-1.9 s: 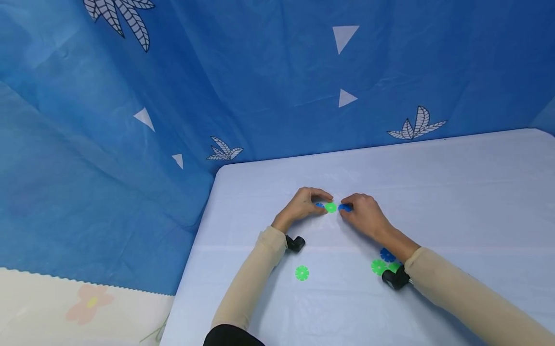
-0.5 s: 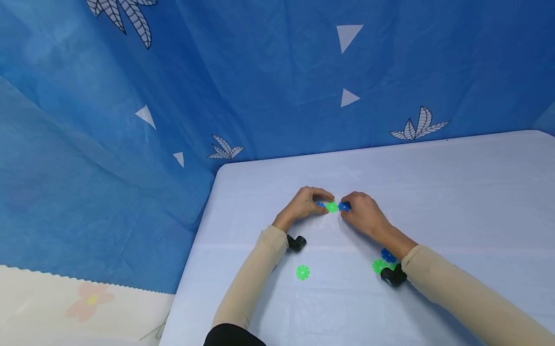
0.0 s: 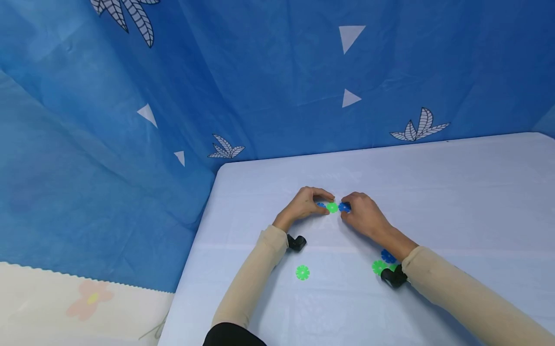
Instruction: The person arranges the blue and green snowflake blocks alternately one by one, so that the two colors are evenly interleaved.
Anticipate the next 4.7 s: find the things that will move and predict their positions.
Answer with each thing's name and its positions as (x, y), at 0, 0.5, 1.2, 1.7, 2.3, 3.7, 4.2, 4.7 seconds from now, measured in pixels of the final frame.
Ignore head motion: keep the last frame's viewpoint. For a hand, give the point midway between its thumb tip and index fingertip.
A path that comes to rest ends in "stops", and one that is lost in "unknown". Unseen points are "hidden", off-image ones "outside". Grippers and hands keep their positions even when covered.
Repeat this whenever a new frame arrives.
green snowflake block: (303, 272) (303, 272) (303, 272) (302, 275) (302, 275) (307, 279) (308, 277) (320, 264)
left hand: (333, 208) (334, 207) (343, 204) (349, 207) stops
right hand: (345, 207) (326, 234) (301, 280) (301, 279) (300, 279) (305, 284) (306, 282) (318, 268)

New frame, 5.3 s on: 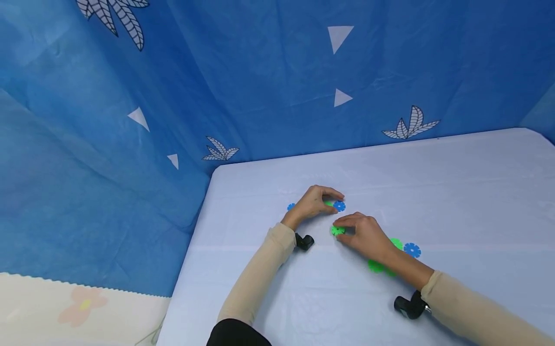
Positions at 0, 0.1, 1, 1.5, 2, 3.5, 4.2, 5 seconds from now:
green snowflake block: (337, 231) (341, 226) (353, 207) stops
left hand: (343, 207) (342, 206) (343, 206) (343, 206) (343, 206) (347, 206) (354, 206) (354, 206)
right hand: (336, 232) (339, 227) (353, 208) (353, 206) (353, 208) (382, 222) (417, 253) (415, 254)

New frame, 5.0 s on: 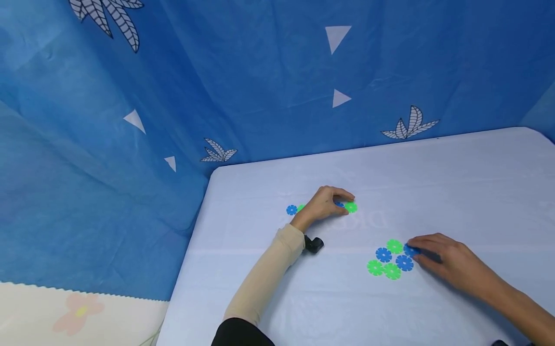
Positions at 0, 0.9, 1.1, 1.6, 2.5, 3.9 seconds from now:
blue snowflake block: (411, 250) (404, 231) (398, 221) (386, 210) (368, 207) (363, 207)
right hand: (415, 256) (407, 235) (402, 226) (388, 212) (370, 209) (366, 209)

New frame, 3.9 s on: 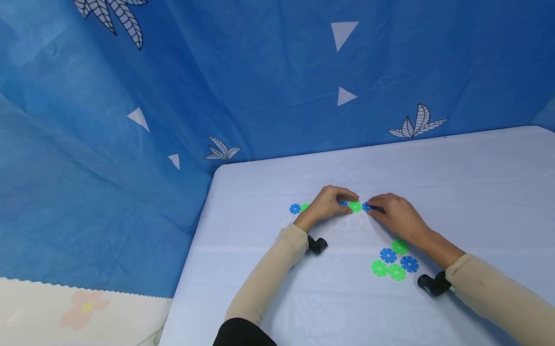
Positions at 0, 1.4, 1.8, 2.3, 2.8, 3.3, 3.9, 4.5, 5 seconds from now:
green snowflake block: (400, 247) (400, 247) (400, 247) (401, 247) (401, 246) (402, 247) (397, 235) (393, 222) (388, 214)
left hand: (358, 207) (359, 207) (365, 205) (374, 205) stops
right hand: (371, 209) (395, 230) (398, 247) (399, 250) (399, 250) (398, 250) (396, 237) (393, 223) (388, 215)

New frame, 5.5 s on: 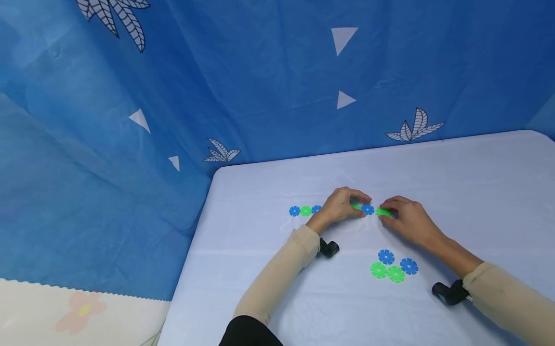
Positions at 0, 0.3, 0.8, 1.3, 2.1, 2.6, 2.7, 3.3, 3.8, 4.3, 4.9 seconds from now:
blue snowflake block: (408, 266) (408, 266) (408, 266) (408, 266) (408, 266) (408, 266) (408, 266) (408, 266) (410, 265) (410, 265) (409, 253)
left hand: (370, 209) (370, 210) (371, 210) (371, 210) (372, 209) (382, 209) stops
right hand: (383, 214) (382, 212) (381, 211) (380, 210) (389, 209) (405, 246) (407, 253) (410, 268) (409, 269) (409, 270) (409, 258)

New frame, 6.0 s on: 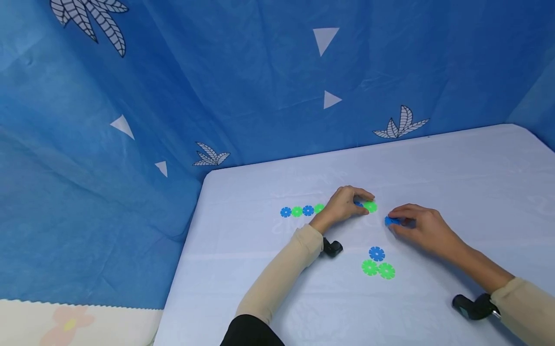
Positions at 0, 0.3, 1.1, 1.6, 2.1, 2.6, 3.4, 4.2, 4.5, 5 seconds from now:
blue snowflake block: (392, 221) (391, 216) (386, 208) stops
right hand: (393, 224) (391, 218) (386, 209) (386, 207) (385, 208) (385, 208) (391, 209) (396, 260) (389, 275) (385, 277)

